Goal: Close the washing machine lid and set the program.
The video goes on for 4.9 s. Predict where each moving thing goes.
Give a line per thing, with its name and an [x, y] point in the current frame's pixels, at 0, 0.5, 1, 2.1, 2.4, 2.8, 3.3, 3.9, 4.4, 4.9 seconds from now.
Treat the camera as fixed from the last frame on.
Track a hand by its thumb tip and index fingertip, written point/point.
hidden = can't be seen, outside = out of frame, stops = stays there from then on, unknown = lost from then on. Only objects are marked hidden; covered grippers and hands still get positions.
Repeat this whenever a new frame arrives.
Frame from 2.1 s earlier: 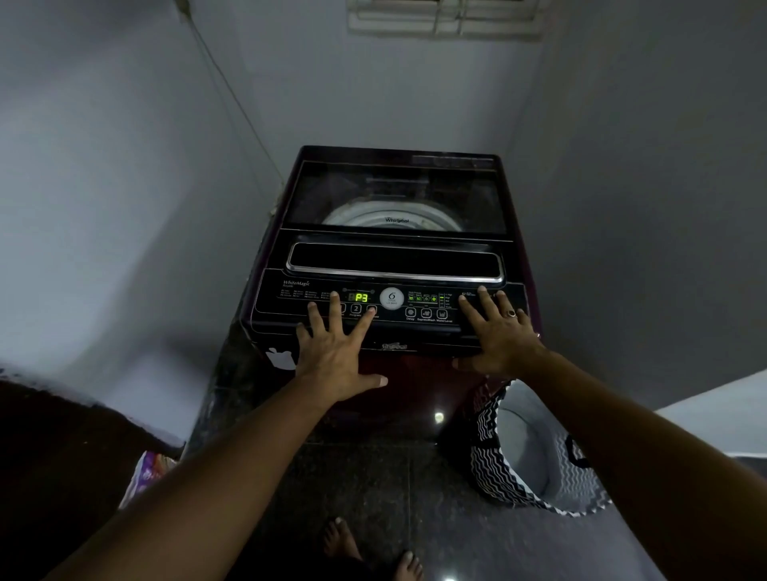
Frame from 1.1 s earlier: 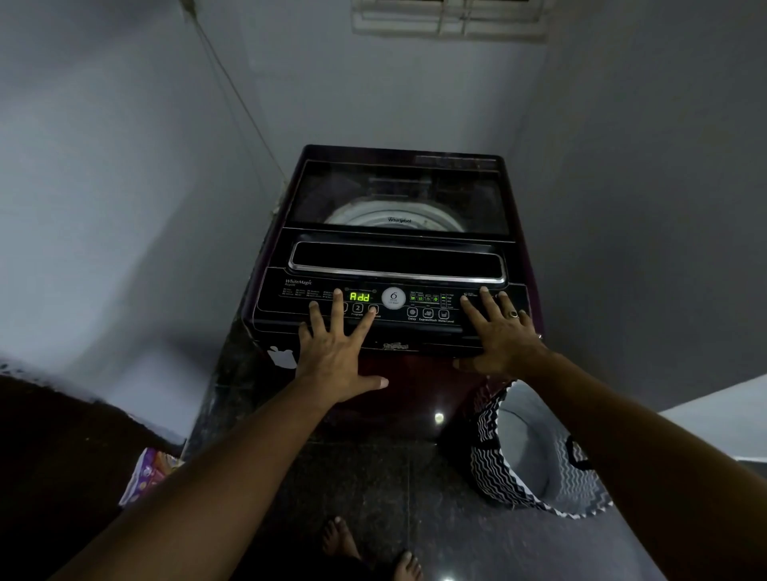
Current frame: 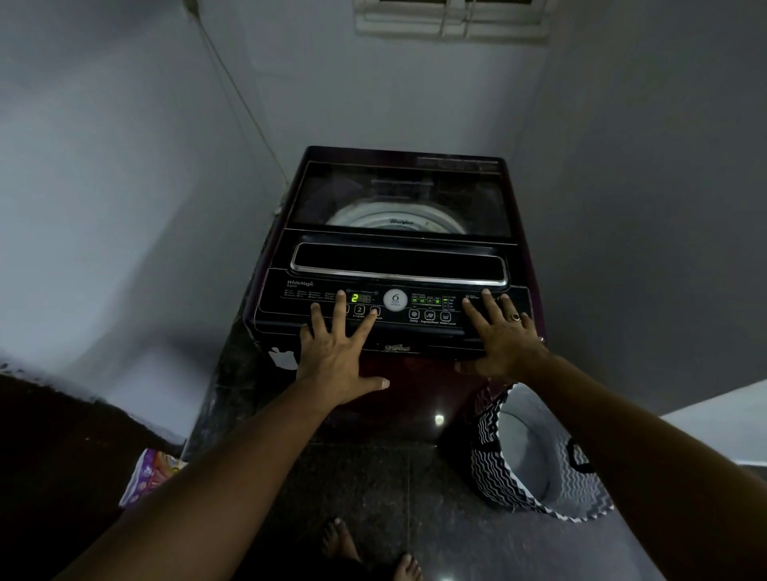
left hand: [390, 383]/[371, 307] [385, 385]/[371, 309] [322, 373]/[308, 304] [336, 385]/[320, 300] [335, 388]/[318, 302] [338, 388]/[318, 302] [343, 389]/[318, 303] stops
right hand: [453, 369]/[468, 296] [453, 368]/[467, 296] [456, 384]/[472, 310] [453, 386]/[472, 317] [455, 385]/[473, 315] [469, 373]/[479, 302] [466, 377]/[479, 305] stops

